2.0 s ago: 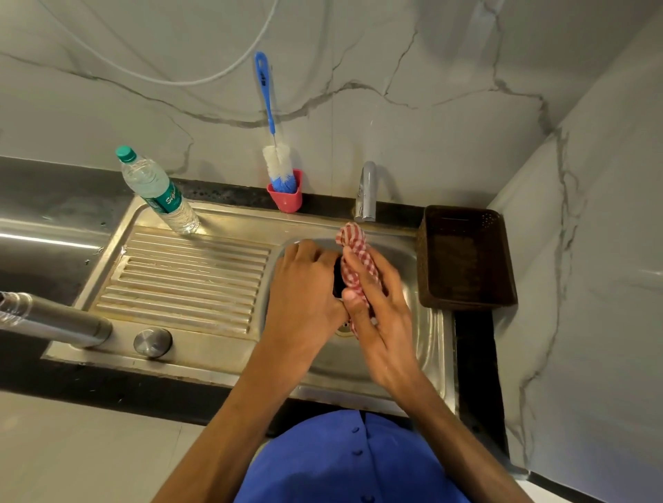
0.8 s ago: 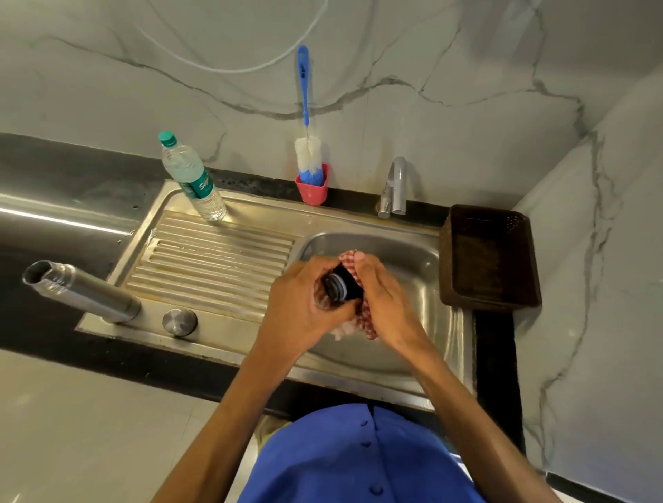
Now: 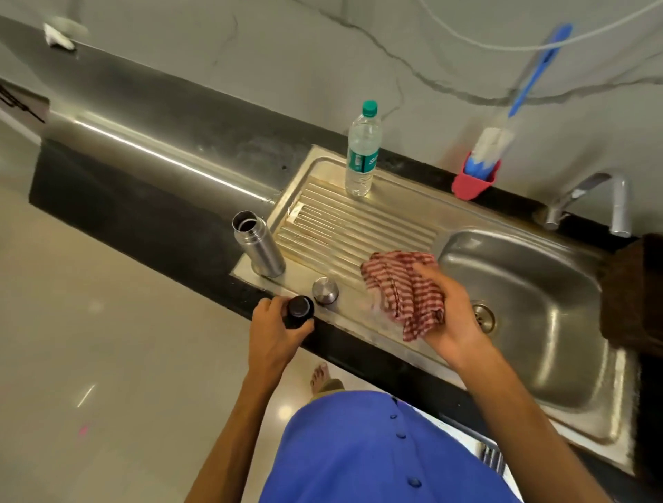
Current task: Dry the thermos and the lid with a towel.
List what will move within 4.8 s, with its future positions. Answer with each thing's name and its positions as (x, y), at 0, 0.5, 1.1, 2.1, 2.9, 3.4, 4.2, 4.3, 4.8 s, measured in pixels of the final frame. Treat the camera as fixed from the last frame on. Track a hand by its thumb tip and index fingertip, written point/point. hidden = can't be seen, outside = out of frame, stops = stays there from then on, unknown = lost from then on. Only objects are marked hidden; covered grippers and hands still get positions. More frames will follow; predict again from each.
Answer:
red and white checkered towel: (404, 290) (405, 304) (441, 312) outside outside (656, 356) (651, 355) (638, 355) outside
black thermos stopper: (299, 310) (309, 284) stops
steel thermos cup lid: (324, 290) (324, 290) hidden (613, 315) (611, 299) (644, 321) (632, 323) (642, 325) outside
left hand: (314, 323)/(293, 302) (311, 296)/(301, 276) (333, 289)/(331, 271) (633, 306)/(606, 319) (632, 272)/(615, 301) outside/(635, 311) outside/(628, 341) outside/(657, 319) outside
right hand: (417, 267)/(395, 269) (420, 294)/(411, 291) (470, 301)/(454, 299) outside/(646, 327) (636, 348)/(641, 345) (650, 370)/(648, 338) (660, 367)/(655, 323) (647, 369)/(642, 330) outside

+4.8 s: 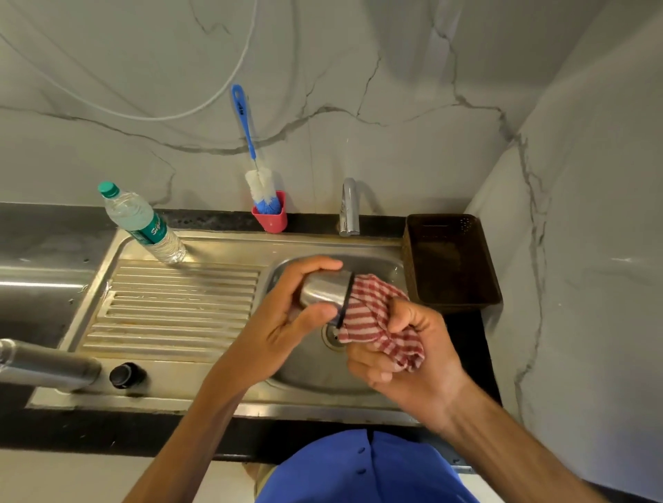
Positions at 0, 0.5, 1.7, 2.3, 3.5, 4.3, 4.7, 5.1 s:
red and white checkered towel: (375, 319) (403, 308) (364, 310) (357, 286) (383, 330) (380, 297) (367, 289) (380, 284)
steel thermos cup lid: (327, 296) (298, 313) (338, 311) hidden (366, 316) (373, 314) (354, 311) (358, 307)
left hand: (333, 296)/(336, 259) (309, 326)/(289, 287) (355, 315)/(332, 285) (335, 279)/(357, 274) (364, 345)/(361, 287) (379, 348)/(367, 292) (366, 342)/(354, 289) (363, 345)/(344, 268)
right hand: (372, 324)/(338, 308) (417, 309)/(396, 288) (378, 301)/(358, 278) (334, 306)/(344, 274) (380, 272)/(360, 301) (404, 287)/(381, 271) (360, 284)/(354, 265) (368, 267)/(368, 259)

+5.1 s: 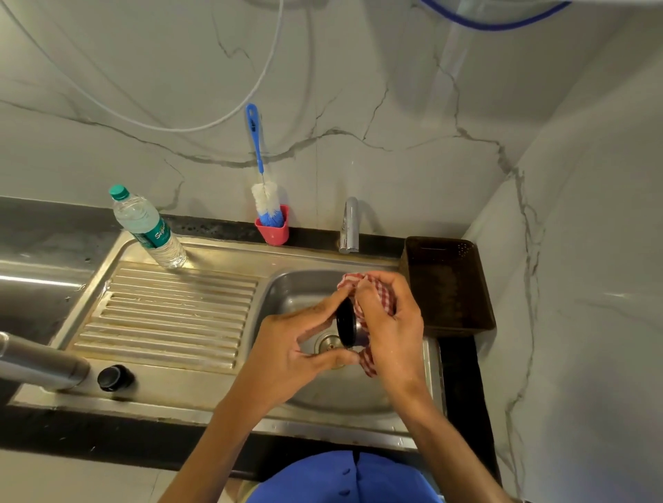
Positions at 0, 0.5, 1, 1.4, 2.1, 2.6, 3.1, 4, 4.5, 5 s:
red and white checkered towel: (375, 301) (362, 298) (368, 337) (366, 307) (369, 309) (378, 368) (360, 326) (361, 345) (372, 349) (374, 329)
steel thermos cup lid: (352, 323) (339, 324) (353, 335) (344, 331) (350, 338) (354, 356) (343, 343) (339, 334) (358, 345) (329, 330)
left hand: (355, 361)/(341, 283) (358, 360)/(337, 303) (345, 375)/(332, 293) (360, 351)/(344, 322) (366, 360)/(344, 320) (365, 390)/(349, 324) (357, 376)/(337, 324) (352, 367)/(324, 331) (353, 376)/(339, 320) (346, 356)/(331, 314)
right hand: (364, 284)/(364, 276) (354, 306)/(357, 272) (373, 295)/(362, 297) (368, 308)/(367, 282) (364, 307)/(363, 288) (345, 311)/(340, 323) (345, 309)/(343, 304) (365, 311)/(351, 303) (383, 303)/(354, 298) (395, 307)/(380, 298)

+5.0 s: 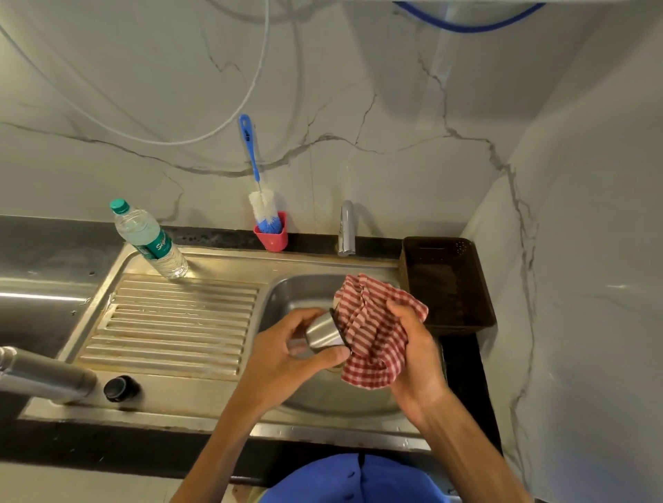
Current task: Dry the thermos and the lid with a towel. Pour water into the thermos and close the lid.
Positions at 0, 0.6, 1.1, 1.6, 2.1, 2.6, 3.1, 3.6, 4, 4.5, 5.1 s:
red and white checkered towel: (373, 330) (364, 340) (410, 321) (435, 273) (438, 281) (438, 281) (438, 281) (438, 281) (438, 281) (438, 281) hidden
steel thermos cup lid: (326, 332) (322, 315) (315, 317) (318, 310) (272, 332) (168, 393) (145, 395) stops
green bottle cap: (119, 206) (119, 206) (119, 206) (119, 206) (119, 206) (119, 206) (119, 206) (119, 206) (119, 206) (119, 207) (93, 208)
left hand: (344, 356)/(328, 316) (343, 339)/(323, 292) (335, 332)/(311, 303) (334, 325)/(316, 298) (288, 352)/(268, 318) (165, 418)/(151, 376) (6, 446)/outside outside outside (103, 217)/(127, 200) (109, 196)/(84, 209)
right hand: (390, 306)/(376, 298) (370, 319)/(361, 310) (421, 309)/(412, 304) (439, 300)/(433, 288) (380, 300)/(374, 294) (139, 428)/(157, 380) (113, 423)/(139, 385) (106, 417)/(151, 362) (118, 284)/(158, 251) (120, 245)/(146, 216) (102, 247)/(126, 215)

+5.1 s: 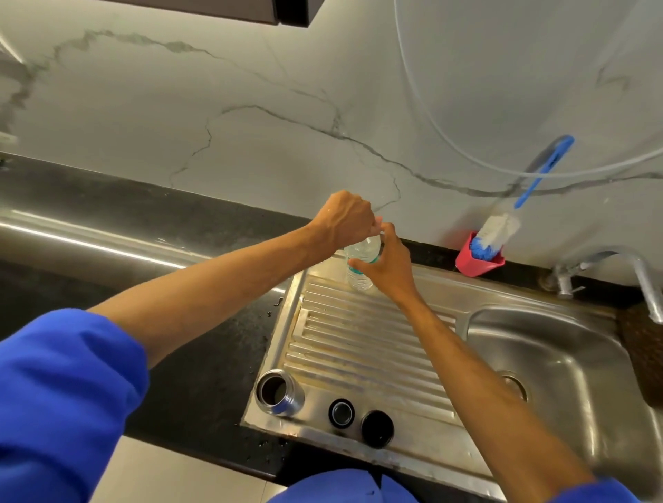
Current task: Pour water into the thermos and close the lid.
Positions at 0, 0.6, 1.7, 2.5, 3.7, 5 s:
steel thermos body: (280, 393) (280, 393) (280, 393) (283, 385) (524, 297) (647, 425)
clear plastic water bottle with green label: (364, 256) (369, 252) (370, 252) (387, 245) outside outside
green bottle cap: (358, 222) (331, 220) (300, 324) stops
left hand: (381, 212)/(348, 222) (342, 232)/(332, 220) (278, 319)/(281, 311) (301, 410)/(295, 366) (560, 337)/(583, 331) outside
right hand: (346, 261)/(372, 229) (354, 258)/(384, 224) (351, 258)/(381, 226) (360, 247)/(384, 230) outside outside

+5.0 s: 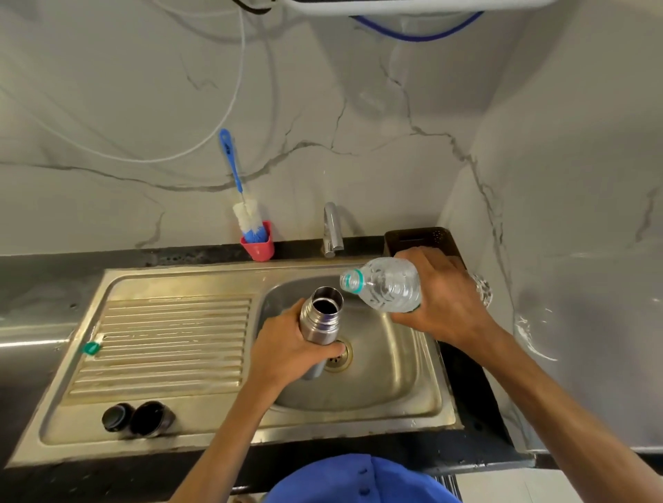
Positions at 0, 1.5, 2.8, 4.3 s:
clear plastic water bottle with green label: (412, 285) (427, 267) (425, 254) (432, 247)
left hand: (346, 349)/(321, 308) (336, 341)/(314, 302) (335, 347)/(314, 313) (328, 350)/(313, 317)
right hand: (384, 308)/(399, 266) (414, 287)/(403, 245) (432, 249)/(410, 228) (437, 239)/(416, 217)

